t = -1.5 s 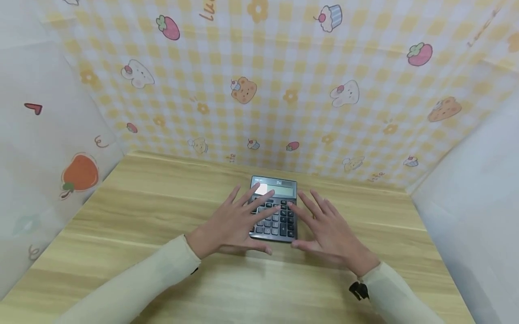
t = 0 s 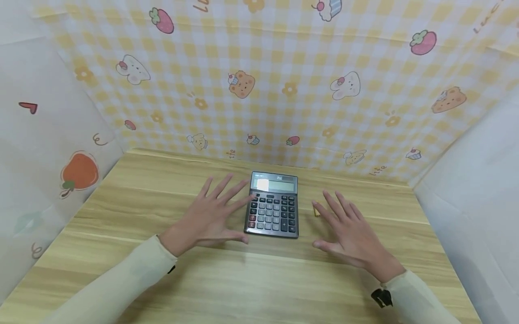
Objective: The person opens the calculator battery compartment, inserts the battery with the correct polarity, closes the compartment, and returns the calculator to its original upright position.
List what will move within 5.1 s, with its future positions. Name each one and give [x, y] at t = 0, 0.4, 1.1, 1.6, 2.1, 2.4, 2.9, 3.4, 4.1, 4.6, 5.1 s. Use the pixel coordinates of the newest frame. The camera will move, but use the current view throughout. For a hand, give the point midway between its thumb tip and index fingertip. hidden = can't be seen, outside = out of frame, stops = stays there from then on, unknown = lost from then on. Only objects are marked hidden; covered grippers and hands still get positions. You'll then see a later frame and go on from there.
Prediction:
right hand: [311, 223] [317, 220] [317, 197] [306, 181] [298, 175] [295, 175] [293, 176] [292, 179] [293, 180] stops

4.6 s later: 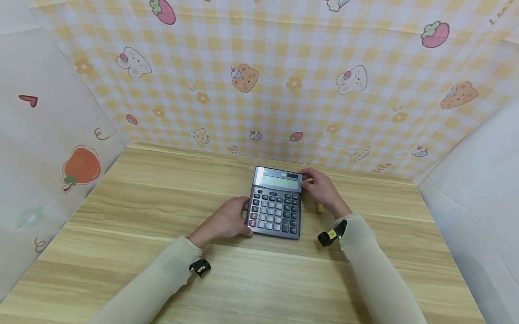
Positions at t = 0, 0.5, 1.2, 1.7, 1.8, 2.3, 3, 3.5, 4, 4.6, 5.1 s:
dark gray desktop calculator: [275, 202] [276, 203] [276, 200] [276, 197] [276, 197] [276, 197] [276, 198] [276, 202] [277, 205] [277, 209] [275, 216]
right hand: [297, 178] [299, 179] [303, 176] [305, 176] [306, 177] [310, 177] [314, 182] [317, 183] [315, 187] [310, 193] [305, 201]

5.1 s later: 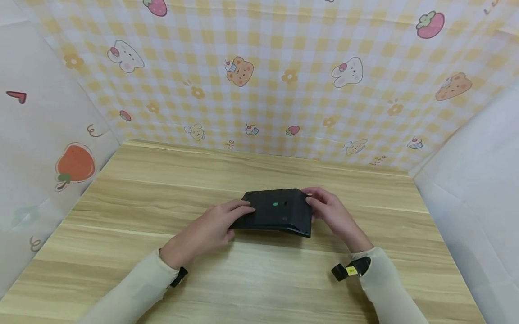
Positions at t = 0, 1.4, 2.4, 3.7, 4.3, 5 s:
small black battery cover: [292, 205] [291, 217] stops
right hand: [302, 195] [296, 203] [295, 201] [295, 206] stops

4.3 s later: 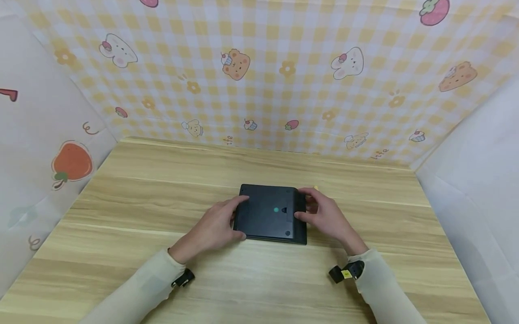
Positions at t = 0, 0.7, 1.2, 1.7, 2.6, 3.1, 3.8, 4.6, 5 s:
left hand: [243, 217] [244, 217] [244, 217] [244, 218] [255, 209] [267, 211] [267, 215] [268, 216] unknown
right hand: [294, 203] [294, 203] [295, 203] [294, 204] [292, 201] [286, 206] [279, 215] stops

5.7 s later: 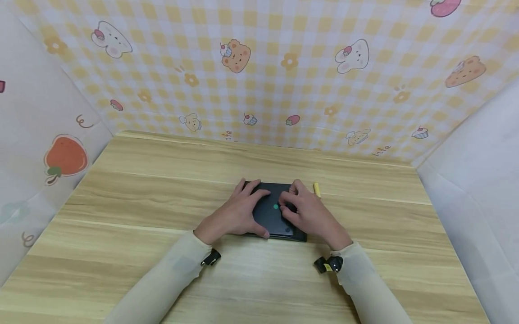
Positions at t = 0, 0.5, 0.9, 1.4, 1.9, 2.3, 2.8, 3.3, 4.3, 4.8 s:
small black battery cover: [290, 207] [292, 208] [292, 209] [292, 208] [292, 208] [293, 208] [293, 208] [296, 207] [307, 203] [316, 199]
right hand: [279, 209] [279, 212] [282, 214] [284, 213] [283, 212] [284, 212] [285, 211] [289, 211] [302, 206] [310, 202]

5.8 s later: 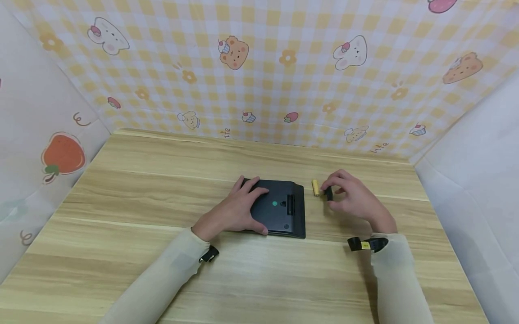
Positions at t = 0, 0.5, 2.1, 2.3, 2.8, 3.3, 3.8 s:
small black battery cover: [328, 193] [334, 193] [340, 193] stops
right hand: [325, 198] [330, 198] [336, 198] stops

